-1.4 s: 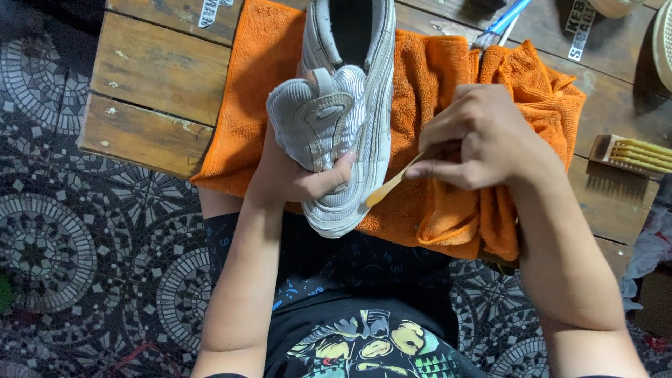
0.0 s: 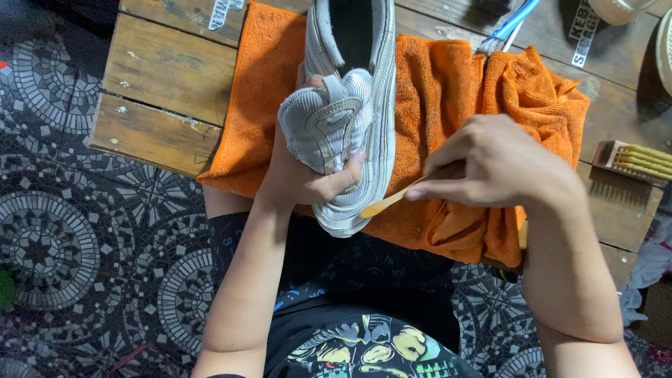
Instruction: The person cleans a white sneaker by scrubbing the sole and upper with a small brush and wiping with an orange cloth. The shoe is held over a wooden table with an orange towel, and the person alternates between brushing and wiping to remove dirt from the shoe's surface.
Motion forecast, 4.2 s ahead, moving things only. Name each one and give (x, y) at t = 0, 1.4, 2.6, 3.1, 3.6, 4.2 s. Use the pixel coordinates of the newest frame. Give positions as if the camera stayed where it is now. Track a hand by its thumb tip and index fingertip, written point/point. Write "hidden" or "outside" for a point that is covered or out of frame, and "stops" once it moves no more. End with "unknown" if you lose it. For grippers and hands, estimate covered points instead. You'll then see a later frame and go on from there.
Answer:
wooden toothbrush: (410, 191) (414, 171) (492, 67) (479, 47) stops
orange microfiber cloth: (454, 210) (454, 210) (454, 210) (454, 210) (453, 161) (465, 107)
left hand: (361, 158)/(323, 84) (354, 161)/(314, 78) (350, 152)/(331, 96) (349, 153)/(318, 86) (352, 150)/(327, 94) (356, 153)/(327, 98)
right hand: (413, 200)/(428, 192) (406, 181)/(434, 177) (484, 67)/(502, 100) (445, 213)/(469, 183) (440, 122)/(446, 118) (392, 147)/(393, 155)

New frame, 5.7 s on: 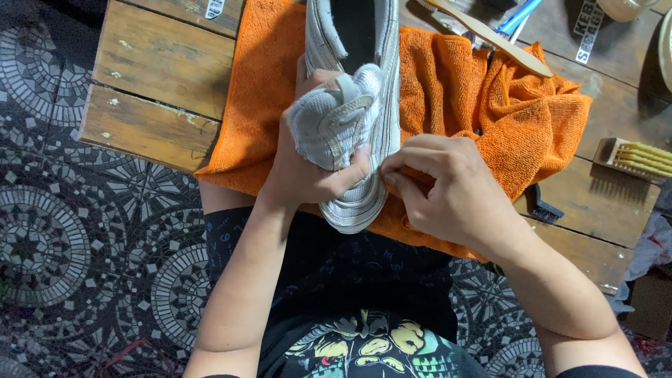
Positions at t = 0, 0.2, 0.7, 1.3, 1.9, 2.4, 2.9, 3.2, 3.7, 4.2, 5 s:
orange microfiber cloth: (478, 126) (486, 121) (480, 134) (480, 139) (479, 133) (480, 152) (480, 151) (483, 151) (484, 136) (465, 163) (465, 163)
left hand: (367, 149)/(358, 101) (367, 144)/(347, 92) (366, 146)/(330, 70) (366, 146)/(323, 68) (368, 142)/(356, 99) (373, 142)/(359, 107) (371, 144)/(360, 108) (372, 142)/(359, 103) (355, 141)/(331, 94) (348, 149)/(324, 100) (357, 156)/(327, 77)
right hand: (386, 173)/(381, 183) (387, 158)/(384, 163) (384, 197)/(383, 206) (383, 206)/(383, 210) (385, 199)/(382, 191) (398, 189)/(395, 198) (399, 192)/(396, 204) (387, 192)/(391, 199) (441, 185)/(433, 186) (503, 49)/(511, 47) outside

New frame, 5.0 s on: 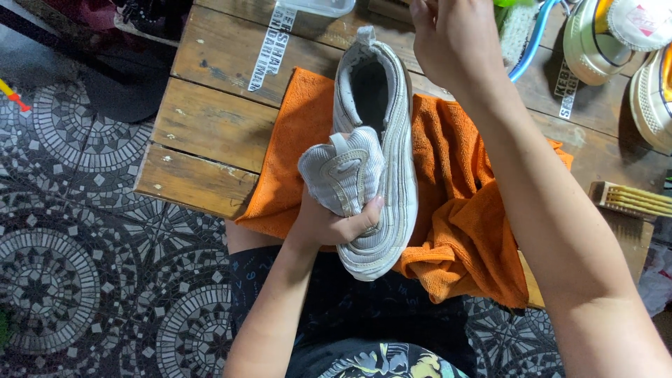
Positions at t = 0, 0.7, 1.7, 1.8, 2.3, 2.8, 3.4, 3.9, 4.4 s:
white sneaker: (373, 160) (369, 158) (372, 159) (376, 159) (397, 164) stops
wooden toothbrush: hidden hidden hidden hidden (506, 45) (537, 129) (524, 161) (533, 147) (478, 157)
left hand: (378, 202)/(353, 138) (379, 201)/(356, 140) (381, 197)/(364, 141) (381, 196)/(371, 139) (385, 193)/(373, 150) (385, 198)/(369, 141) (393, 194)/(382, 134) (385, 198)/(370, 141) (389, 199)/(376, 144)
right hand: (417, 2)/(420, 6) (410, 12)/(397, 29) (434, 29)/(426, 40) (438, 27)/(431, 42) (506, 64)/(492, 60) (552, 110)/(543, 132) (511, 164)/(523, 158) (524, 140)/(533, 140) (481, 135)/(507, 154)

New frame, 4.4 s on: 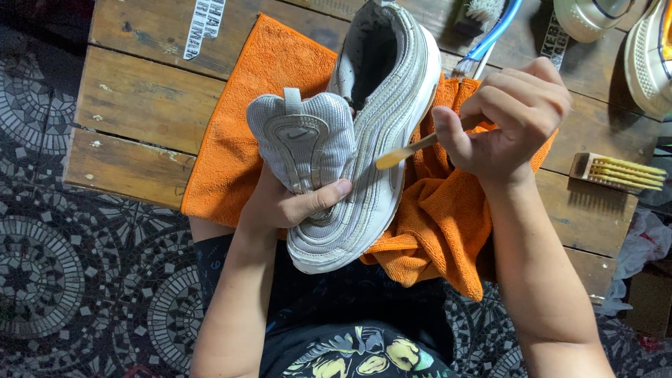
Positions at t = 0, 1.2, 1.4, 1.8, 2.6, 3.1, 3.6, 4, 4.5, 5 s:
wooden toothbrush: (433, 140) (428, 137) (438, 118) (423, 130) (460, 89) (435, 115) (443, 102) (421, 131) (413, 161) (408, 184)
left hand: (344, 186)/(330, 123) (346, 187)/(337, 116) (346, 187)/(338, 116) (345, 187)/(337, 117) (347, 185)/(337, 111) (346, 187)/(332, 110) (348, 186)/(338, 118) (346, 185)/(320, 110) (345, 187)/(323, 115) (348, 185)/(327, 113)
right hand: (442, 111)/(476, 131) (452, 109)/(467, 120) (450, 100)/(468, 115) (447, 109)/(457, 112) (461, 82)/(480, 95) (448, 99)/(467, 107) (454, 90)/(474, 108) (436, 110)/(464, 118) (425, 133)/(458, 142) (408, 149)/(449, 160)

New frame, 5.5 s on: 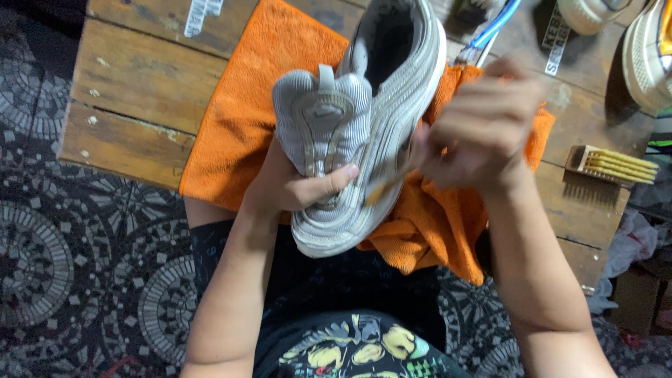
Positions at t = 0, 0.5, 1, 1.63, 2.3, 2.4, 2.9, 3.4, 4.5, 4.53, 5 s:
wooden toothbrush: (407, 170) (402, 178) (421, 161) (409, 176) (430, 131) (413, 169) (412, 159) (429, 138) (429, 133) (425, 148) (449, 104)
right hand: (423, 120)/(462, 152) (412, 127)/(450, 157) (432, 121)/(471, 155) (424, 127)/(457, 157) (451, 97)/(482, 129) (435, 112)/(468, 144) (436, 113)/(463, 141) (453, 108)/(471, 135) (459, 100)/(480, 126) (454, 108)/(476, 131) (476, 74)/(493, 110)

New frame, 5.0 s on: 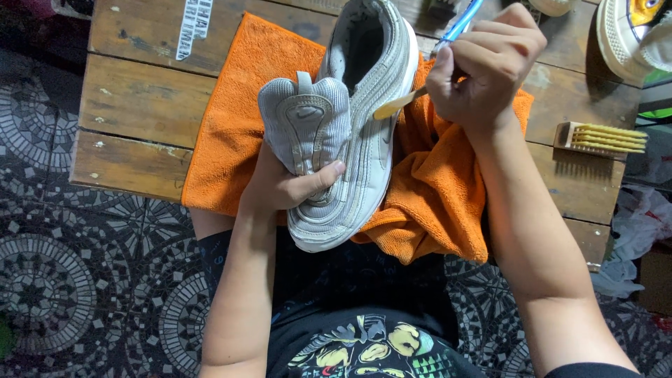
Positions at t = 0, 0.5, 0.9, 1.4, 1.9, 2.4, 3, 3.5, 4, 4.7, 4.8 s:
wooden toothbrush: (420, 92) (417, 87) (402, 110) (429, 73) (411, 95) (401, 103) (399, 101) (512, 31) (462, 55) stops
orange microfiber cloth: (437, 166) (437, 166) (437, 166) (437, 166) (437, 166) (437, 166) (437, 166) (437, 166) (437, 166) (405, 175) (399, 183)
left hand: (339, 165)/(317, 99) (337, 164)/(314, 98) (338, 165)/(317, 100) (338, 165)/(309, 94) (338, 166)/(316, 106) (336, 164)/(316, 103) (335, 163)/(315, 106) (328, 158)/(304, 98) (329, 162)/(299, 102) (332, 161)/(305, 105) (333, 160)/(308, 105)
right hand: (440, 61)/(463, 93) (430, 53)/(456, 92) (408, 76)/(441, 102) (431, 40)/(463, 79) (422, 55)/(455, 92) (414, 64)/(446, 97) (424, 48)/(462, 85) (526, 12)/(526, 43) (449, 110)/(468, 100) (373, 89)/(382, 93) (367, 91)/(375, 97)

